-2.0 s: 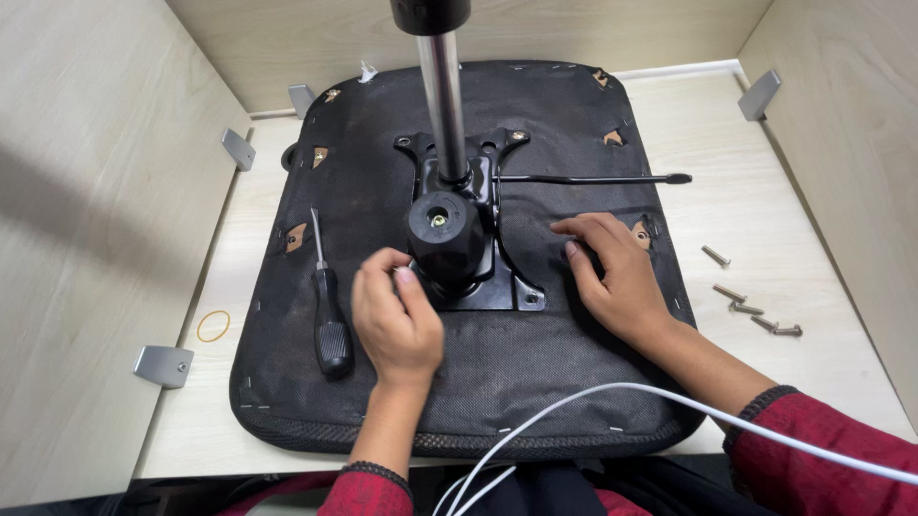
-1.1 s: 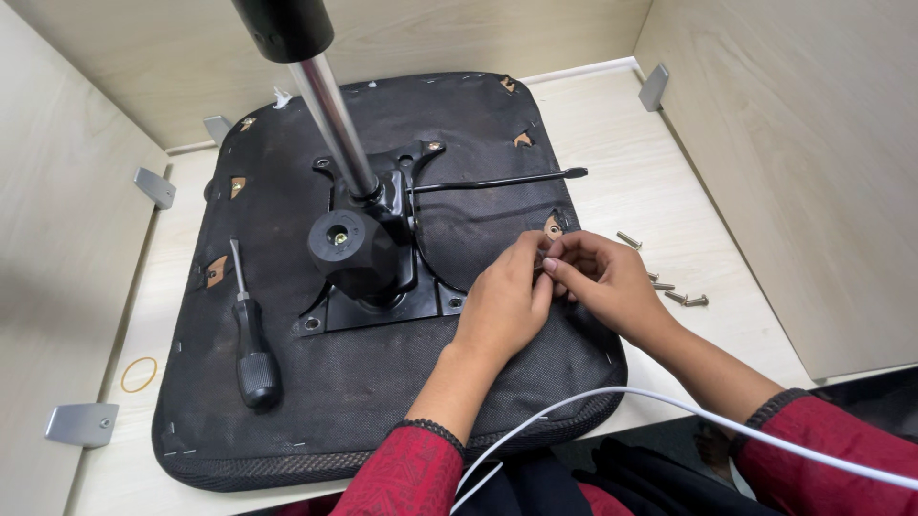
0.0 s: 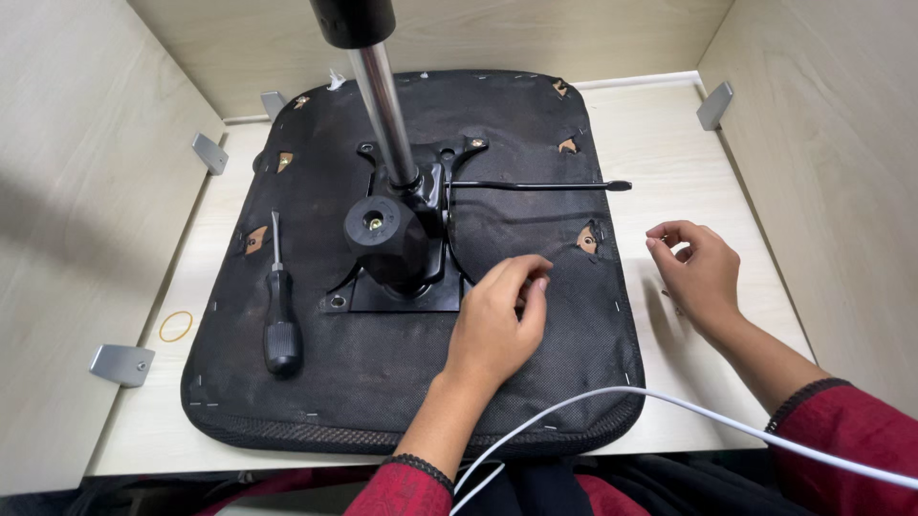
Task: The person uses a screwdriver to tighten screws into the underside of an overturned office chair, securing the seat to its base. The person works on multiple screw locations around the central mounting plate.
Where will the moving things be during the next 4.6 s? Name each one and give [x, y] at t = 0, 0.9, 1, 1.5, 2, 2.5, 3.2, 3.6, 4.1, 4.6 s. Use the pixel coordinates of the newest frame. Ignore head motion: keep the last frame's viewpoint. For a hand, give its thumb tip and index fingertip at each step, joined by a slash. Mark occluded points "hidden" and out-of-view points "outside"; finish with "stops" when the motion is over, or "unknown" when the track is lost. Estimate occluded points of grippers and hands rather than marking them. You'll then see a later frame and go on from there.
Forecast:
silver screw: [664, 239] [641, 213] stops
silver screw: hidden [652, 271] [649, 271] [647, 216] [592, 235] [541, 273] [481, 299] [469, 303] [471, 299] [482, 301]
left hand: [541, 281]/[546, 266] [313, 258]/[292, 242] [319, 262]/[301, 246] [332, 261]/[304, 235] [381, 275]/[371, 278] [458, 296]/[458, 288] [464, 310]/[468, 299] [463, 309]/[465, 298] [462, 311]/[464, 299] [452, 307]/[454, 291]
right hand: [651, 242]/[652, 237] [646, 279]/[657, 276] [645, 279]/[656, 275] [645, 229]/[650, 222] [591, 242]/[594, 227] [552, 275]/[545, 254] [492, 300]/[483, 284] [485, 306]/[475, 292] [486, 301]/[480, 288] [487, 306]/[477, 276]

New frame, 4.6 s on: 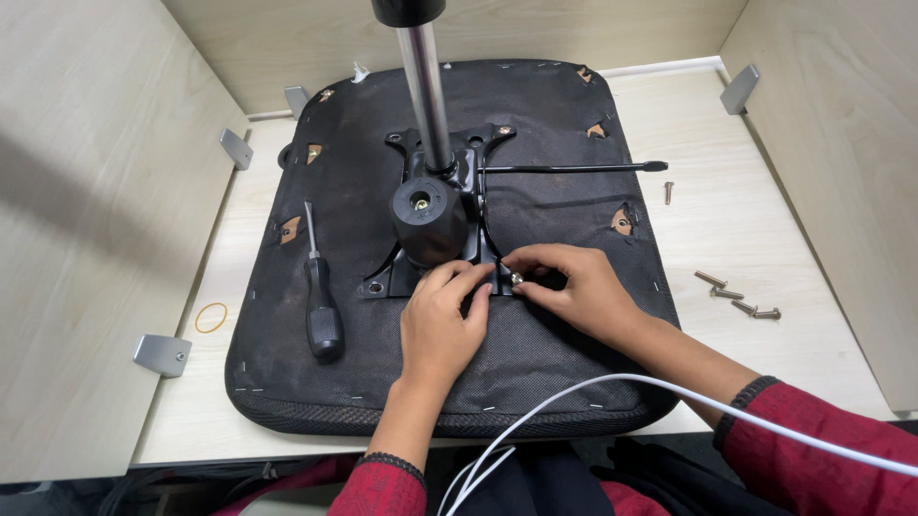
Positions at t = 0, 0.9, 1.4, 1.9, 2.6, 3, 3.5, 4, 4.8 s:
black-handled screwdriver: [321, 292] [313, 273] [331, 276] [446, 269] [619, 274] [695, 102] [719, 91] [681, 80] [626, 150]
left hand: [488, 286]/[489, 271] [342, 294]/[282, 264] [343, 299]/[301, 271] [448, 259]/[424, 238] [539, 219]/[534, 187] [478, 232]/[485, 222] [531, 302]/[520, 248] [536, 295]/[521, 259] [516, 287]/[495, 235]
right hand: [520, 286]/[509, 256] [538, 293]/[525, 255] [563, 254]/[556, 237] [591, 251]/[579, 248] [623, 218]/[615, 207] [635, 181]/[634, 141] [626, 161]/[635, 109] [600, 149]/[630, 88] [558, 206]/[597, 134]

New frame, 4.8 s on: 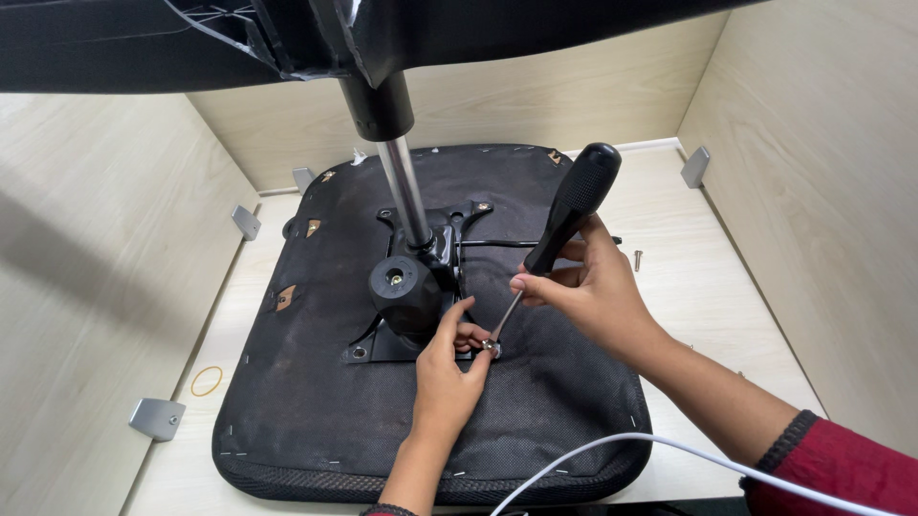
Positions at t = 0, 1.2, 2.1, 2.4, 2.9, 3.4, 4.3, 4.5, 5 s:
black-handled screwdriver: [552, 241] [540, 251] [505, 250] [486, 253] [495, 258] [476, 259] stops
left hand: [490, 348]/[472, 299] [492, 349]/[477, 306] [508, 283]/[483, 219] [522, 250]/[486, 196] [509, 267]/[490, 214] [493, 284]/[473, 253] [486, 275]/[483, 256] [483, 274]/[470, 251] [492, 280]/[482, 253]
right hand: [518, 278]/[554, 214] [509, 288]/[545, 222] [492, 290]/[493, 220] [481, 304]/[478, 231] [508, 281]/[479, 194] [477, 265]/[467, 210] [465, 274]/[457, 196] [475, 281]/[457, 218] [484, 288]/[458, 221]

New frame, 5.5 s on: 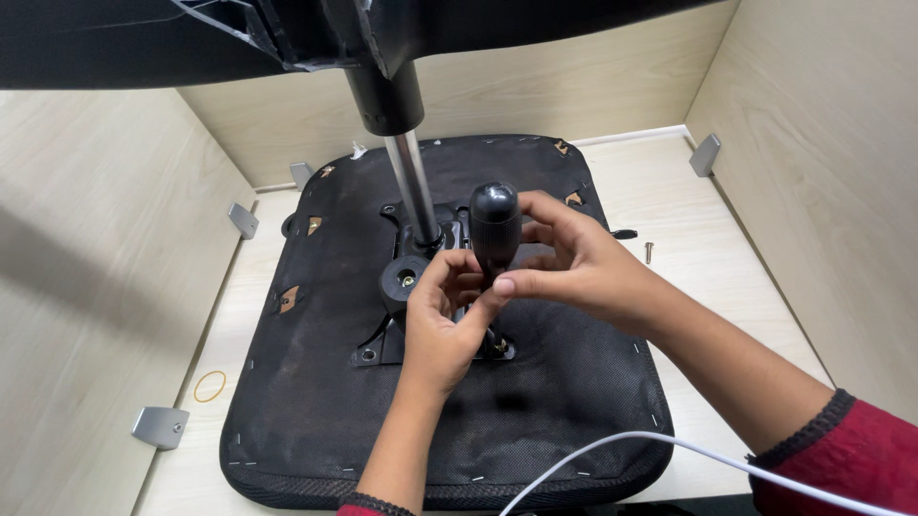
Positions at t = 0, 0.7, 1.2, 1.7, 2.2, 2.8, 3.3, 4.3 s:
black-handled screwdriver: [495, 255] [484, 257] [478, 256] [492, 259] [492, 262] [495, 259] [481, 269] [500, 257]
left hand: [509, 285]/[491, 269] [505, 289]/[503, 266] [500, 292]/[489, 266] [499, 292]/[494, 256] [501, 297]/[502, 268] [501, 302]/[507, 271] [499, 305]/[500, 267] [504, 299]/[510, 268]
right hand: [502, 287]/[486, 218] [497, 290]/[466, 244] [491, 301]/[461, 252] [493, 300]/[466, 242] [480, 302]/[464, 265] [479, 297]/[467, 249] [482, 310]/[466, 261] [493, 296]/[470, 243]

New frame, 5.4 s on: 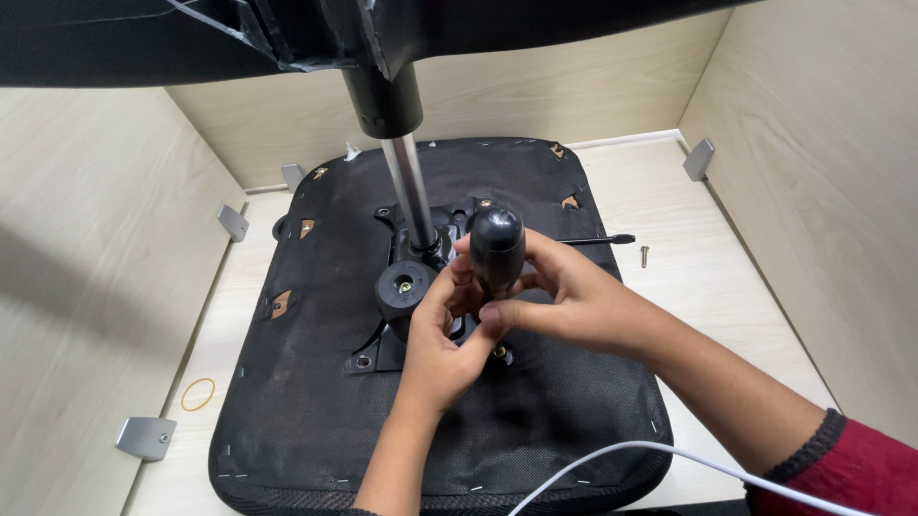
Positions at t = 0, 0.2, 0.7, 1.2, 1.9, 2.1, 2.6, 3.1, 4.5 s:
right hand: [491, 321]/[468, 255] [483, 314]/[475, 276] [492, 313]/[468, 271] [493, 312]/[470, 250] [492, 309]/[464, 259] [487, 323]/[474, 284] [502, 311]/[474, 266] stops

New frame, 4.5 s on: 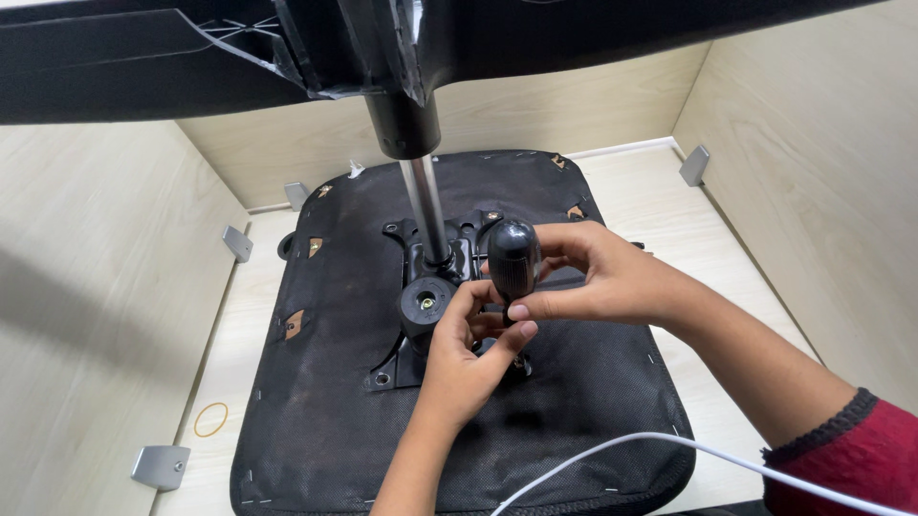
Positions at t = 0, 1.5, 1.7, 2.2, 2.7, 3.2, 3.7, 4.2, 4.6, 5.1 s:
left hand: [532, 326]/[513, 301] [529, 328]/[515, 297] [528, 323]/[518, 293] [533, 332]/[515, 282] [525, 325]/[509, 276] [527, 321]/[505, 277] [535, 327]/[518, 287] [538, 322]/[523, 282] [534, 315]/[514, 274] [530, 313]/[511, 274]
right hand: [518, 317]/[499, 282] [520, 309]/[484, 252] [524, 307]/[491, 236] [492, 316]/[490, 270] [505, 309]/[470, 245] [522, 308]/[473, 242] [506, 326]/[481, 265] [525, 307]/[486, 248] [535, 305]/[488, 245] [535, 311]/[489, 242]

